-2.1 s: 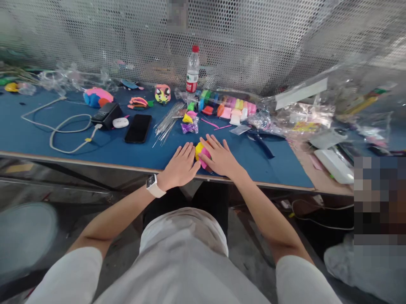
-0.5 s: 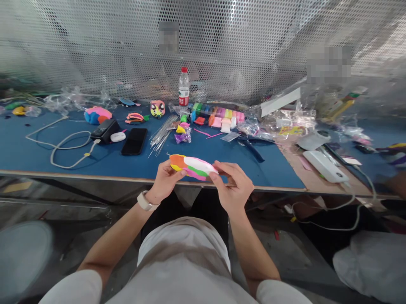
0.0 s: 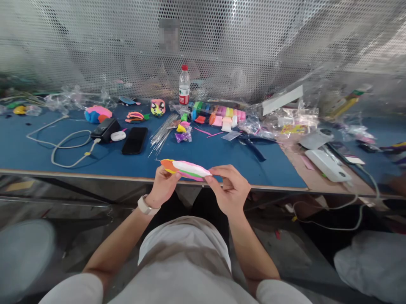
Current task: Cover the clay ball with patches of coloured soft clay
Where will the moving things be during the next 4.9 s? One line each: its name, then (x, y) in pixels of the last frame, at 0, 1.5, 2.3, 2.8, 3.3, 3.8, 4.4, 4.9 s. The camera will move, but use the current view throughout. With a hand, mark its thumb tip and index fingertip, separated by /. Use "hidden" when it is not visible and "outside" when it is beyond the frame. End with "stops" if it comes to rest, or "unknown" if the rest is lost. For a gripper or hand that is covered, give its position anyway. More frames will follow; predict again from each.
multicoloured clay ball: (186, 170) (192, 162) (196, 161) stops
clear packet of red clay: (200, 120) (200, 120) (199, 119) (199, 118) (194, 124) (195, 128) stops
left hand: (182, 172)/(180, 168) (184, 119)/(187, 113) (185, 133)/(188, 133) (188, 129)/(192, 125) (191, 127)/(196, 117) (194, 132)/(199, 119) (196, 135)/(193, 134) (194, 134)/(193, 135)
right hand: (205, 176)/(207, 171) (175, 165)/(178, 147) (203, 120)/(203, 119) (203, 120)/(201, 119) (192, 124)/(198, 128) (194, 128)/(200, 132) (191, 130)/(198, 133) (190, 131)/(197, 134)

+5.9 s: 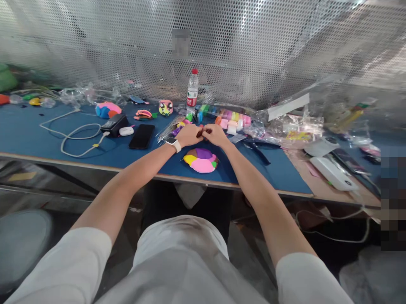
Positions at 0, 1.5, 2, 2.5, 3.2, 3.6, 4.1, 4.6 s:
left hand: (201, 137)/(199, 137) (163, 264)/(166, 250) (154, 259)/(157, 253) unknown
right hand: (203, 133)/(205, 136) (203, 131)/(204, 136) (202, 130)/(204, 136) (202, 130)/(204, 136) (203, 129)/(204, 135) (203, 130)/(204, 135) (203, 130)/(204, 135) (204, 122)/(210, 129)

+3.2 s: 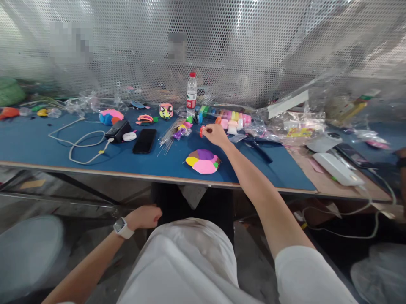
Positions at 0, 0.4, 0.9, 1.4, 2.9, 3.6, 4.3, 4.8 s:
left hand: (156, 223)/(157, 223) (215, 247)/(211, 245) (221, 240)/(216, 243) (209, 134)/(218, 130) (199, 134)/(205, 123) (203, 131)/(200, 134) (201, 138)/(204, 126) (199, 136)/(202, 129)
right hand: (203, 131)/(204, 136) (204, 132)/(204, 136) (203, 131)/(204, 136) (204, 123)/(210, 130) (201, 128)/(207, 132) (199, 135)/(205, 137) (200, 128)/(206, 132) (201, 130)/(204, 132)

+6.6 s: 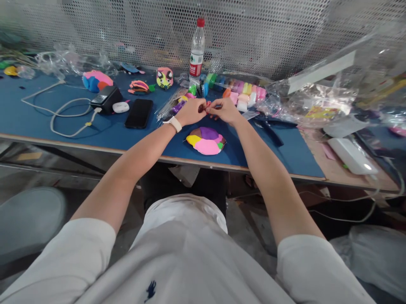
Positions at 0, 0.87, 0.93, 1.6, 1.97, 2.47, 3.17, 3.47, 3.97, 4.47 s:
clear packet of red clay: (205, 108) (207, 107) (207, 107) (206, 103) (202, 101) (201, 104) (203, 107) (202, 105) (198, 99) (199, 102)
left hand: (204, 111)/(204, 113) (204, 105)/(203, 111) (205, 103)/(203, 111) (206, 106)/(208, 97) (208, 106)/(207, 101) (206, 112)/(204, 106) (200, 111)/(201, 111) (196, 108)/(201, 107) (190, 104)/(197, 100) (193, 107)/(199, 105)
right hand: (201, 110)/(209, 111) (201, 100)/(209, 108) (201, 100)/(209, 108) (208, 96)/(216, 105) (209, 100)/(214, 99) (206, 116)/(201, 101) (204, 117)/(205, 111) (203, 109)/(211, 113) (214, 97)/(224, 101) (214, 94)/(218, 94)

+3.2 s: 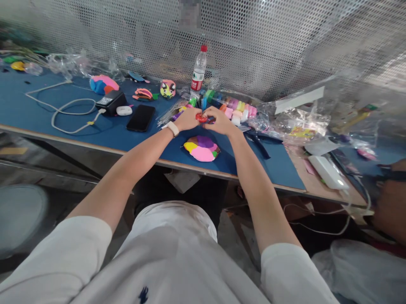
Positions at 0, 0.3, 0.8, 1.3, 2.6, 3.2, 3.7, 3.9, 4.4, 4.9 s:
clear packet of red clay: (202, 118) (201, 116) (197, 110) (199, 113) (198, 113) (198, 116) (199, 117) (198, 117) (199, 117) (197, 112)
small piece of red clay: hidden hidden (216, 114) (217, 118) (214, 116) (216, 117) (216, 116) (216, 117) (214, 117) (240, 108)
left hand: (198, 121)/(199, 121) (195, 118)/(199, 118) (190, 114)/(197, 111) (192, 117)/(198, 116) (194, 116)/(199, 113) (197, 119)/(199, 118) (197, 119)/(200, 119) (197, 120)/(199, 119) (199, 121)/(200, 120) (195, 117)/(197, 114)
right hand: (202, 126)/(203, 121) (201, 120)/(209, 124) (212, 111)/(220, 115) (212, 108)/(215, 108) (204, 111)/(202, 113) (202, 119)/(202, 118) (202, 117)/(202, 117) (201, 121)/(202, 117) (198, 120)/(203, 119) (242, 93)/(241, 101)

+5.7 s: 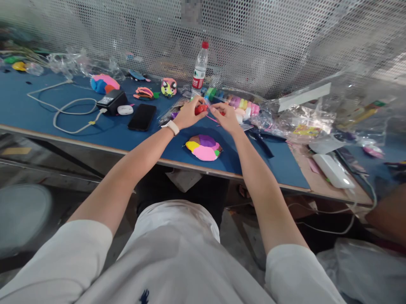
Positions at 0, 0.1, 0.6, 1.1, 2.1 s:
clear packet of red clay: (201, 108) (201, 109) (203, 114) (205, 116) (207, 117)
left hand: (206, 113)/(206, 103) (206, 112)/(207, 103) (205, 105)/(205, 111) (205, 106)/(205, 111) (208, 111)/(205, 114)

